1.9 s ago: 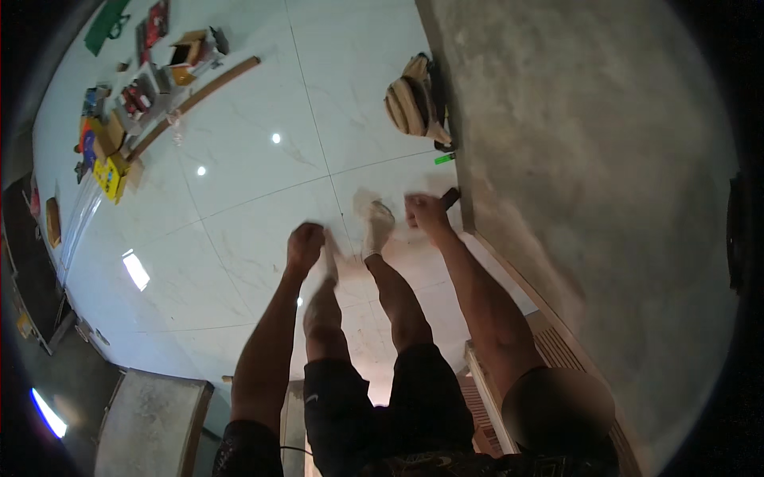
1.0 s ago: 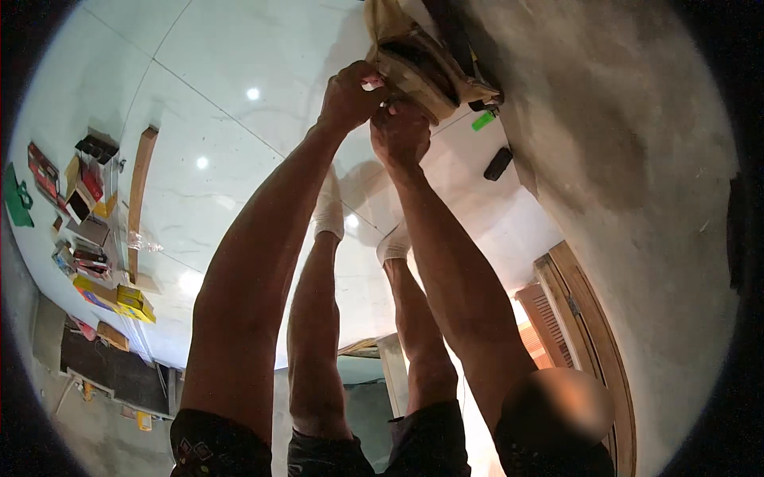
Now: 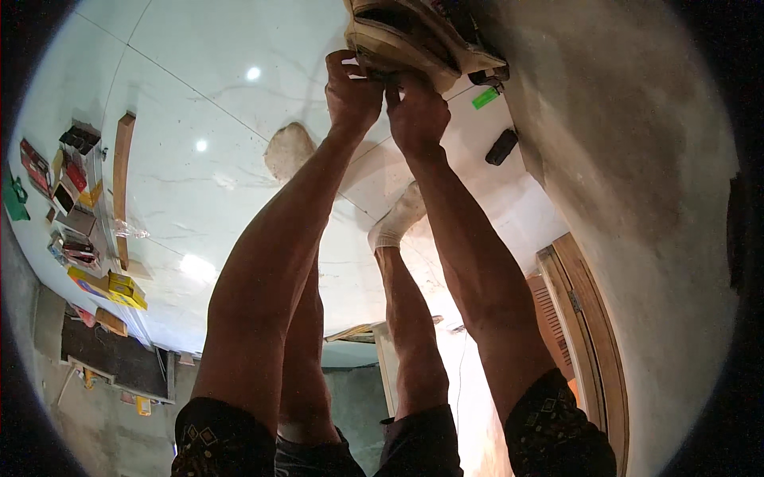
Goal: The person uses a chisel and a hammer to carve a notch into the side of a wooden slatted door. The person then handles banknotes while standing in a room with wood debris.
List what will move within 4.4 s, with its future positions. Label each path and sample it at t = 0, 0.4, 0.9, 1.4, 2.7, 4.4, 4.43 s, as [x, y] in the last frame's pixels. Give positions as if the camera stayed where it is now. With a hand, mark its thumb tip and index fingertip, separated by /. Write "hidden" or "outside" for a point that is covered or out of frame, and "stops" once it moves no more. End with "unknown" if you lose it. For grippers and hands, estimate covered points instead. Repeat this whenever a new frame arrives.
folded blue-green banknotes: hidden hidden [414, 110] [413, 138] [396, 152] [387, 172] [390, 172]
left hand: [380, 72]/[354, 56] [372, 69]/[349, 54] [389, 93]/[377, 79] [410, 146]/[395, 133] [383, 158]/[372, 149] [305, 145]/[309, 139] [301, 144]/[304, 138]
right hand: [394, 83]/[399, 78] [380, 83]/[386, 75] [424, 109]/[419, 108] [403, 137]/[410, 116] [400, 168]/[396, 99] [372, 176]/[370, 141] [375, 175]/[372, 140]

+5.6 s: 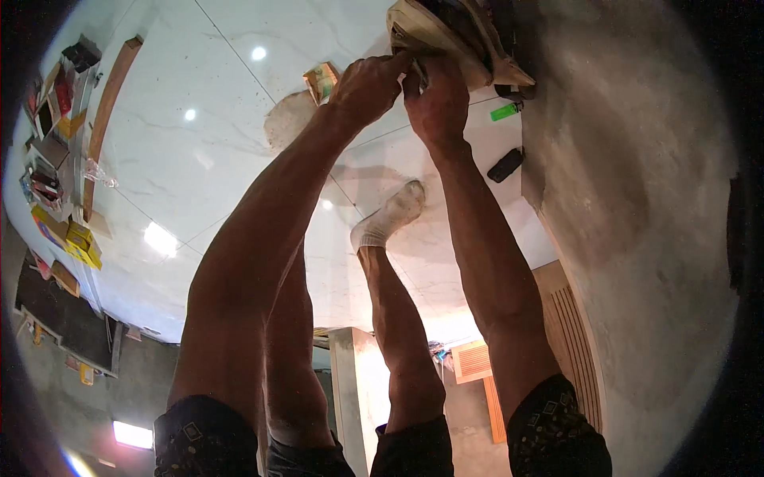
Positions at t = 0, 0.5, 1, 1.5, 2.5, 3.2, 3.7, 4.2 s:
tan zippered bag: [451, 38] [458, 38] [451, 48] [457, 37] [450, 15] [450, 15] hidden hidden
folded blue-green banknotes: [419, 72] [421, 55] [418, 61] hidden hidden hidden hidden hidden
yellow-brown banknote: [321, 82] [321, 82] [345, 76] [401, 177] [499, 415] [445, 450] [457, 444] [490, 429]
left hand: [398, 80]/[410, 61] [400, 73]/[411, 65] [329, 88]/[325, 85] [405, 66]/[400, 65] [388, 372]/[384, 364] [317, 366]/[314, 363] [505, 394]/[500, 390] [483, 369]/[481, 363]
right hand: [413, 70]/[415, 59] [424, 63]/[432, 53] [364, 99]/[374, 83] [423, 68]/[429, 57] [500, 402]/[508, 383] [438, 445]/[439, 440] [455, 440]/[456, 438] [486, 427]/[486, 424]

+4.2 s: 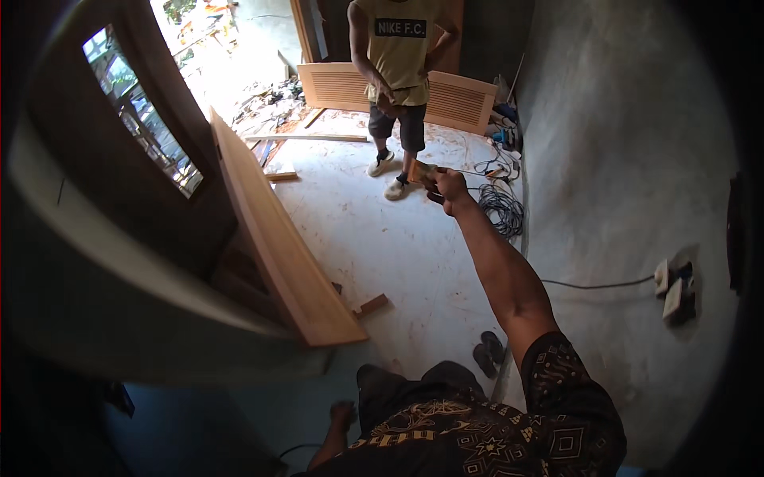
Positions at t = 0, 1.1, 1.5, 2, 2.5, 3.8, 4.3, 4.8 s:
blue-handled chisel: hidden [494, 170] [494, 170] [494, 170] [494, 170] [497, 134] [474, 78] [457, 67]
claw hammer with wooden handle: hidden [503, 171] [503, 171] [503, 171] [503, 171] [503, 128] [472, 82] [474, 74]
left hand: [353, 399]/[356, 399] [402, 183]/[402, 188] [419, 117]/[418, 122] [427, 98]/[425, 102] [437, 95]/[435, 96] [477, 109]/[477, 109] [472, 78]/[475, 77] [464, 65]/[461, 66]
right hand: [435, 175]/[435, 173] [481, 174]/[484, 177] [511, 158]/[512, 161] [490, 111]/[491, 113] [486, 148]/[487, 152] [496, 142]/[497, 145] [478, 93]/[475, 95] [475, 83]/[476, 84]

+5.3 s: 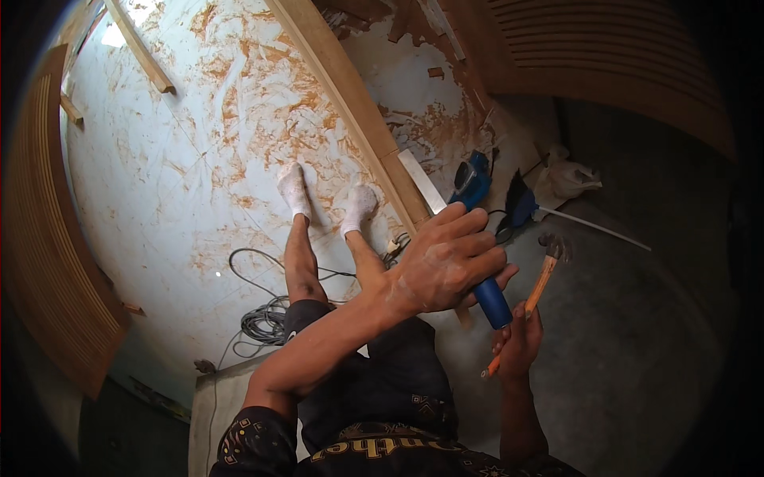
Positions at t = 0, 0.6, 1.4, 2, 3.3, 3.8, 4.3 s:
blue-handled chisel: [461, 247] [446, 244] [443, 241] [435, 238] [440, 236] [443, 236] [440, 226]
claw hammer with wooden handle: [537, 290] [543, 266] [544, 257] [553, 255] [555, 265] [581, 324] [554, 314]
left hand: [512, 264]/[481, 271] [488, 271]/[472, 260] [484, 269]/[465, 261] [480, 259]/[458, 260] [484, 259]/[461, 260] [486, 252]/[466, 251] [488, 226]/[467, 235]
right hand: [522, 306]/[512, 313] [527, 286]/[520, 294] [527, 277]/[521, 285] [524, 293]/[522, 298] [533, 305]/[525, 296] [541, 365]/[540, 336] [529, 356]/[536, 333]

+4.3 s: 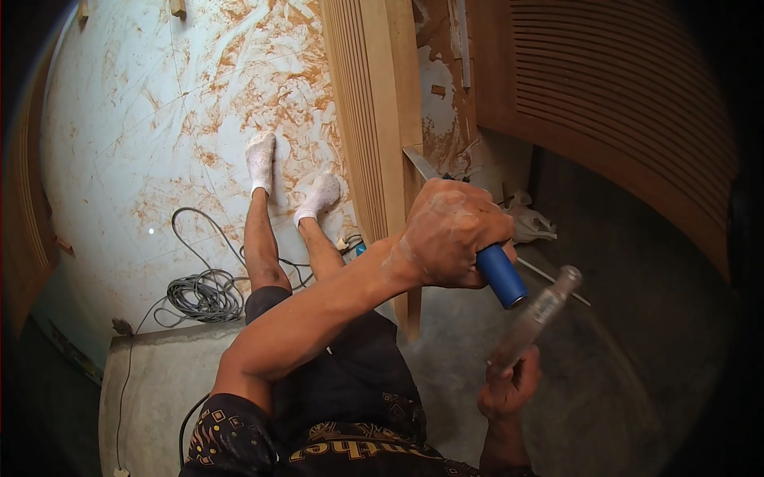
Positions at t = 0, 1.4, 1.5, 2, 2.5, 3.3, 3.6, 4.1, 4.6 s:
blue-handled chisel: [463, 229] [476, 212] [477, 210] [479, 211] [470, 214] [441, 207] [446, 217] [468, 219] [453, 224]
claw hammer with wooden handle: [523, 337] [556, 322] [559, 320] [474, 276] [456, 253] [430, 222] [432, 228] [449, 212] [421, 190]
left hand: [501, 240]/[483, 243] [519, 213]/[496, 221] [520, 210]/[497, 219] [522, 214]/[502, 216] [517, 219]/[493, 222] [477, 199]/[447, 212] [480, 203]/[453, 217] [505, 216]/[481, 225] [490, 194]/[469, 218]
right hand: [504, 371]/[507, 352] [527, 345]/[518, 335] [538, 346]/[518, 333] [453, 269]/[465, 264] [409, 252]/[425, 232] [385, 252]/[412, 240] [386, 254]/[413, 243] [404, 243]/[420, 238] [398, 254]/[418, 225]

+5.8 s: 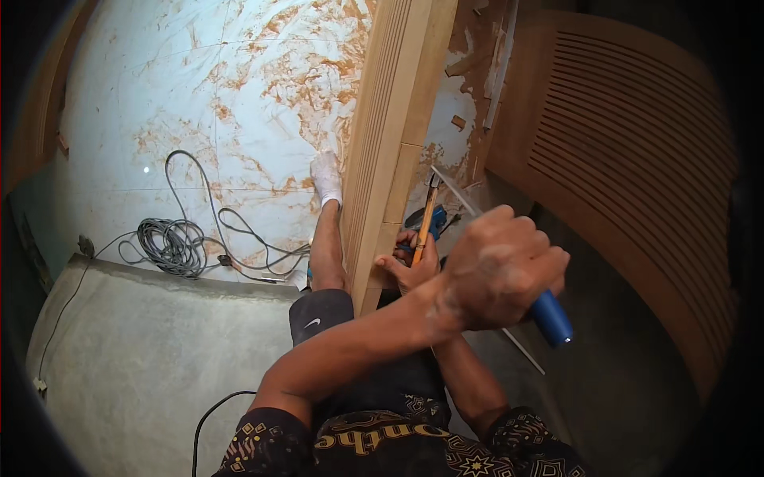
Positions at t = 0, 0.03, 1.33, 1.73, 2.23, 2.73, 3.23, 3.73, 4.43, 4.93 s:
blue-handled chisel: [507, 261] [504, 258] [466, 242] [469, 239] [489, 208] [484, 200] [491, 216] [491, 233] [490, 227] [487, 227]
claw hammer with wooden handle: [425, 224] [430, 225] [503, 212] [510, 218] [621, 411] [557, 325] [593, 319] [582, 310] [590, 320] [594, 321]
left hand: [555, 271]/[539, 276] [550, 269]/[534, 273] [514, 236]/[486, 253] [511, 230]/[483, 249] [529, 200]/[507, 212] [532, 201]/[508, 209] [537, 204]/[512, 226] [531, 221]/[508, 242] [530, 227]/[510, 233] [524, 214]/[505, 234]
right hand: [378, 255]/[405, 237] [385, 255]/[410, 238] [468, 251]/[466, 244] [484, 253]/[483, 250] [573, 405]/[579, 364] [547, 362]/[558, 337] [581, 346]/[562, 323] [571, 331]/[553, 316] [575, 348]/[561, 322] [574, 350]/[560, 323]

